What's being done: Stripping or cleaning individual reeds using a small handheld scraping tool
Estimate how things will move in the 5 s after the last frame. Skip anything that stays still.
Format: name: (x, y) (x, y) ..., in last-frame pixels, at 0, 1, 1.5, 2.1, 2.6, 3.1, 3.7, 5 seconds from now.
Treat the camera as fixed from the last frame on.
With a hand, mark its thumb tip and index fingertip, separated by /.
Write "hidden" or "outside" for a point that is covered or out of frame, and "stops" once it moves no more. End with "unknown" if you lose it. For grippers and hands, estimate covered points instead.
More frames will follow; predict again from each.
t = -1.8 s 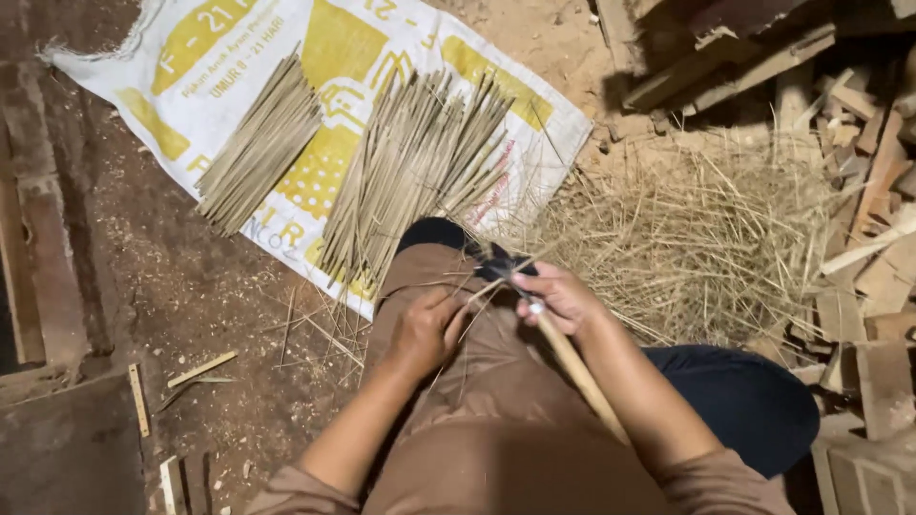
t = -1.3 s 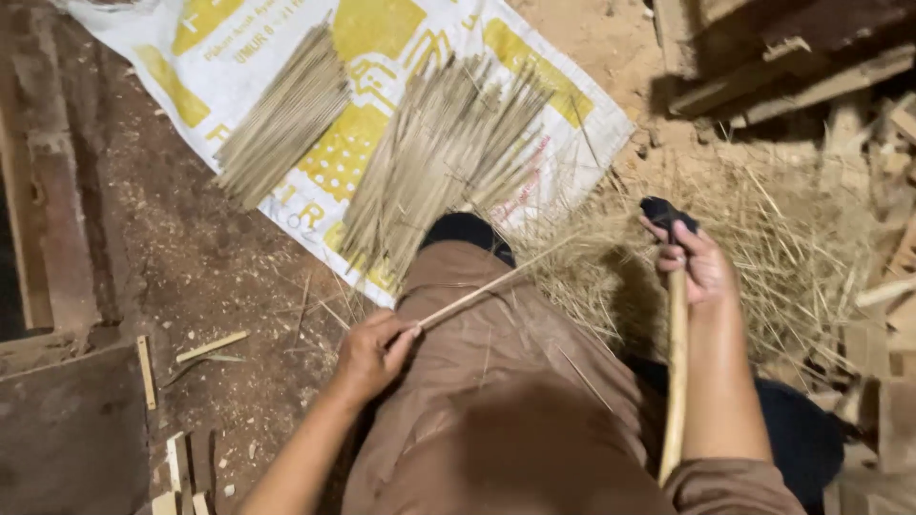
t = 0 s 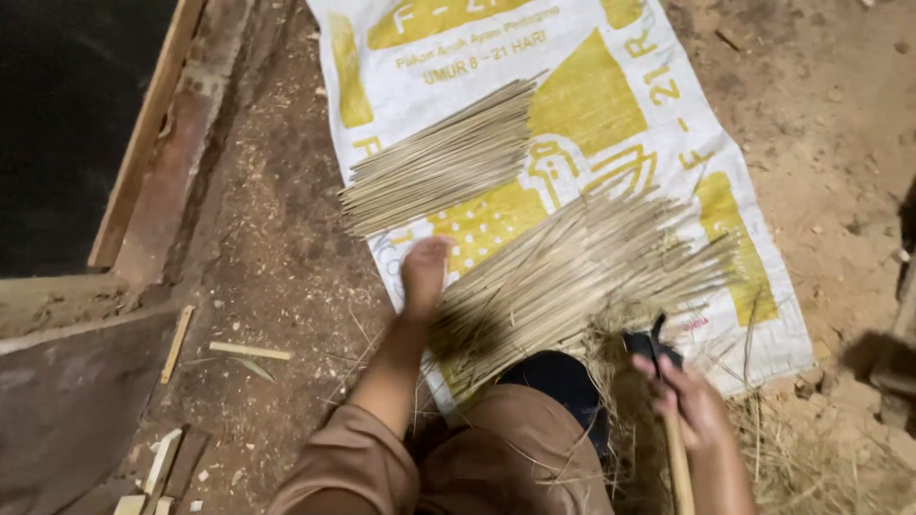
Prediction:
scraping knife with long wooden handle and black head: (671, 422) outside outside outside outside outside outside outside
left hand: (436, 246)/(433, 249) (516, 353)/(510, 347) (533, 330)/(526, 276) (581, 313)/(586, 316) (585, 350)/(580, 348) outside outside outside
right hand: (659, 356)/(647, 349) outside outside outside outside outside outside outside

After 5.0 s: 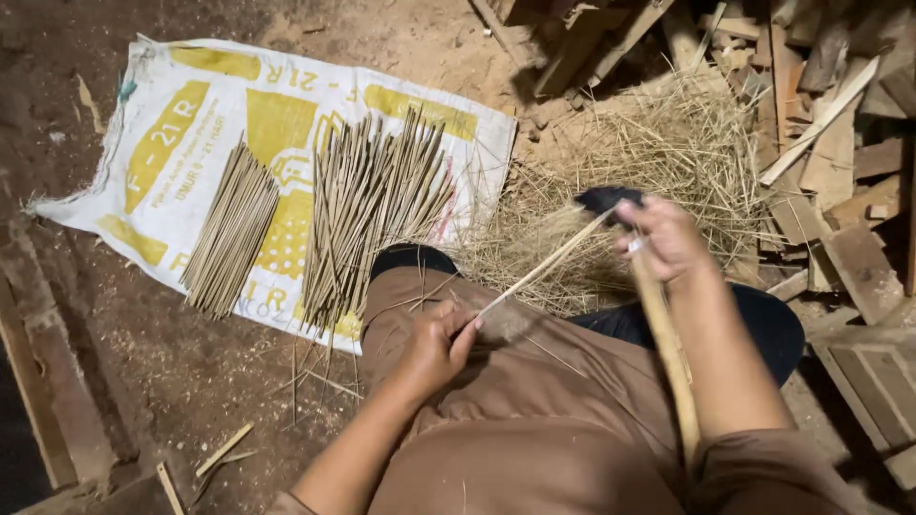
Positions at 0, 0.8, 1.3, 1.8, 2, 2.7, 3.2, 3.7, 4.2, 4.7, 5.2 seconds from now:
scraping knife with long wooden handle and black head: (658, 315) (621, 324) (619, 329) (655, 327) (575, 354) (685, 318) (675, 323) (652, 327) (645, 339) (638, 337) (583, 338)
thin pale reed: (544, 266) (547, 242) (552, 256) (560, 263) (567, 257) (557, 269) (556, 266) (546, 264) (538, 269) (537, 262) (511, 284)
left hand: (478, 324)/(480, 320) (486, 316)/(498, 315) (498, 324)/(498, 317) (494, 316)/(498, 315) (505, 308)/(511, 307) (486, 321)/(485, 316) (481, 316)/(476, 313) (472, 314)/(472, 307) (466, 313)/(469, 301) (460, 306)/(464, 297) (499, 305)/(496, 303)
right hand: (623, 204)/(625, 201) (578, 232)/(584, 230) (589, 241)/(599, 236) (622, 224)/(636, 231) (531, 291)/(530, 282) (649, 212)/(657, 215) (637, 217)/(644, 219) (606, 226)/(605, 225) (603, 234)/(601, 230) (591, 243)/(591, 240) (541, 269)/(540, 263)

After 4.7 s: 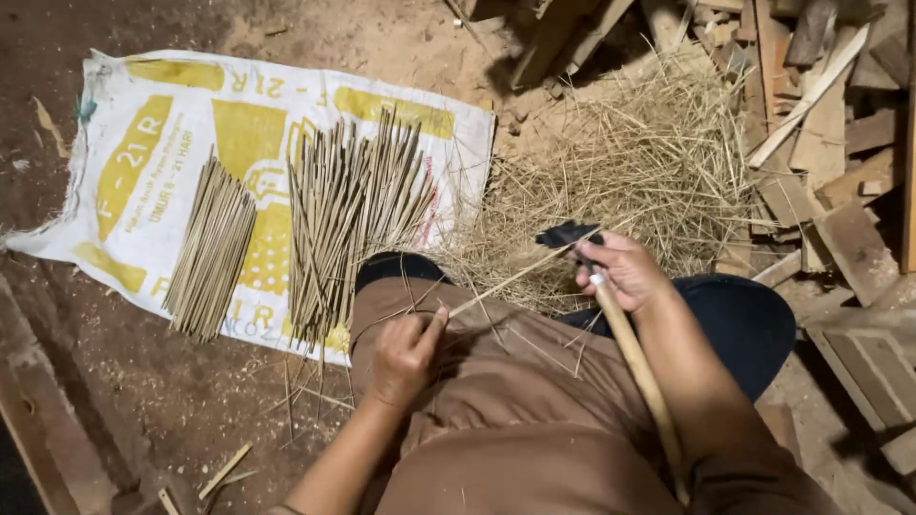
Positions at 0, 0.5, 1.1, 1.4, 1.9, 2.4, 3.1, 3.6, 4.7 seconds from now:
scraping knife with long wooden handle and black head: (630, 343) (573, 350) (644, 319) (607, 331) (604, 337) (551, 362) (595, 350) (626, 325) (650, 306)
thin pale reed: (520, 275) (495, 299) (456, 302) (464, 295) (477, 284) (536, 260) (538, 259) (534, 256) (539, 267)
left hand: (443, 327)/(447, 317) (484, 322)/(481, 319) (452, 303)/(463, 310) (375, 281)/(389, 282) (395, 309)/(422, 290) (479, 326)/(474, 324) (479, 335)/(478, 339) (473, 332)/(469, 337) (471, 344)/(476, 338)
right hand: (576, 248)/(576, 244) (525, 282)/(524, 274) (616, 228)/(611, 228) (579, 265)/(562, 250) (564, 249)/(560, 252) (509, 291)/(516, 290) (532, 268)/(534, 263) (569, 232)/(578, 228) (604, 204)/(611, 203)

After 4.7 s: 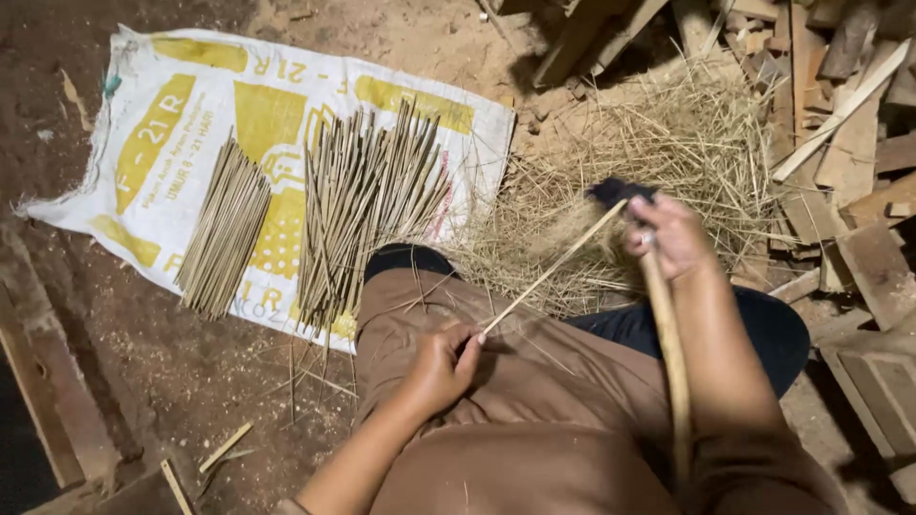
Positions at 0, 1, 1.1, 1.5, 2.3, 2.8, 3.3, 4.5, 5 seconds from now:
scraping knife with long wooden handle and black head: (664, 315) (658, 321) (620, 341) (656, 309) (594, 351) (596, 352) (586, 337) (603, 328) (551, 355)
thin pale reed: (554, 267) (548, 269) (534, 265) (537, 269) (531, 270) (526, 278) (507, 287) (440, 339) (439, 340)
left hand: (480, 340)/(485, 334) (474, 345)/(481, 339) (475, 340)/(485, 329) (472, 345)/(491, 333) (467, 342)/(490, 323) (460, 345)/(484, 334) (491, 318)/(486, 320) (479, 324)/(473, 323) (478, 318)/(472, 320)
right hand: (625, 208)/(632, 207) (612, 217)/(620, 218) (577, 249)/(584, 248) (617, 204)/(618, 203) (540, 274)/(544, 257) (540, 280)/(541, 273) (537, 269)/(541, 264) (552, 259)/(552, 253) (506, 292)/(507, 291)

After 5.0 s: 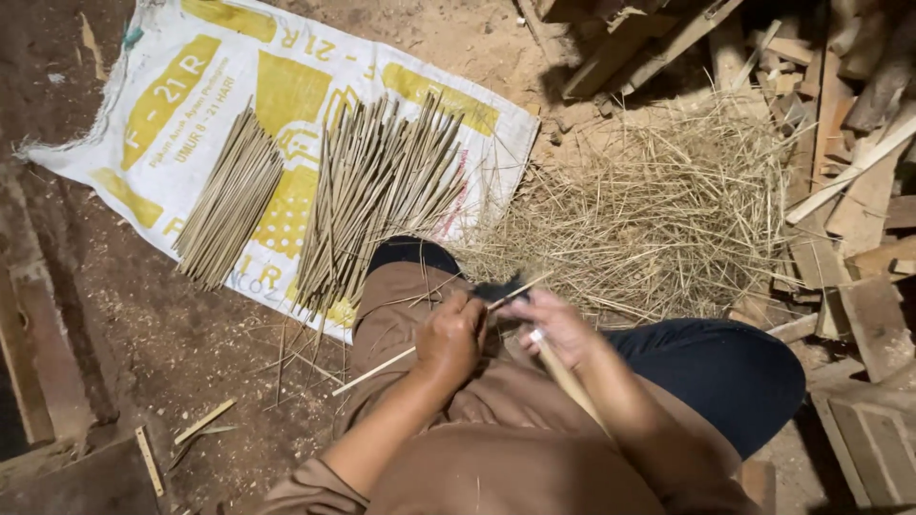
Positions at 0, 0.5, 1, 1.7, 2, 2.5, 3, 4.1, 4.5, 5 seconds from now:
scraping knife with long wooden handle and black head: (552, 363) (612, 337) (594, 353) (637, 337) (549, 363) (560, 362) (546, 360) (677, 314) (556, 354) (650, 324)
thin pale reed: (441, 335) (465, 264) (509, 294) (552, 268) (556, 260) (551, 270) (545, 259) (522, 277) stops
left hand: (483, 318)/(476, 318) (474, 279)/(475, 271) (481, 318)/(493, 326) (482, 330)/(488, 326) (491, 313)/(494, 312) (474, 330)/(483, 337) (485, 311)/(487, 308) (455, 321)/(452, 319) (469, 311)/(464, 310) (451, 322)/(445, 323)
right hand: (515, 295)/(516, 294) (633, 240)/(590, 255) (564, 274)/(559, 261) (600, 243)/(608, 241) (529, 288)/(533, 285) (529, 284)/(535, 284) (519, 279)/(517, 274) (652, 218)/(665, 224) (511, 288)/(518, 285) (639, 231)/(643, 230)

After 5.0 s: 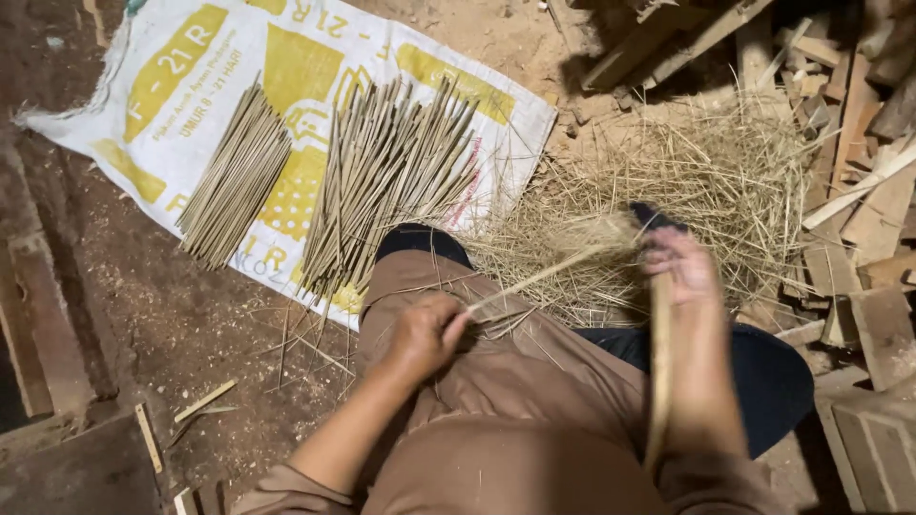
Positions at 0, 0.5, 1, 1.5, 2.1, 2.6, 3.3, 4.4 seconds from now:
scraping knife with long wooden handle and black head: (663, 326) (552, 353) (647, 323) (479, 245) (409, 203) (527, 236) (585, 310) (693, 353)
thin pale reed: (535, 278) (537, 259) (491, 280) (354, 236) hidden hidden hidden hidden
thin pale reed: hidden hidden hidden hidden hidden hidden (502, 229) (573, 290)
left hand: (464, 317)/(457, 318) (479, 298)/(477, 295) (415, 326)/(406, 329) (294, 284)/(293, 280) (232, 252)/(238, 255) (344, 220)/(341, 217) (452, 280)/(452, 276) (492, 333)/(492, 331)
right hand: (657, 232)/(660, 231) (504, 279)/(508, 275) (618, 222)/(628, 226) (412, 185)/(413, 185) (348, 156)/(349, 155) (511, 211)/(519, 219) (550, 227)/(552, 230) (677, 239)/(681, 237)

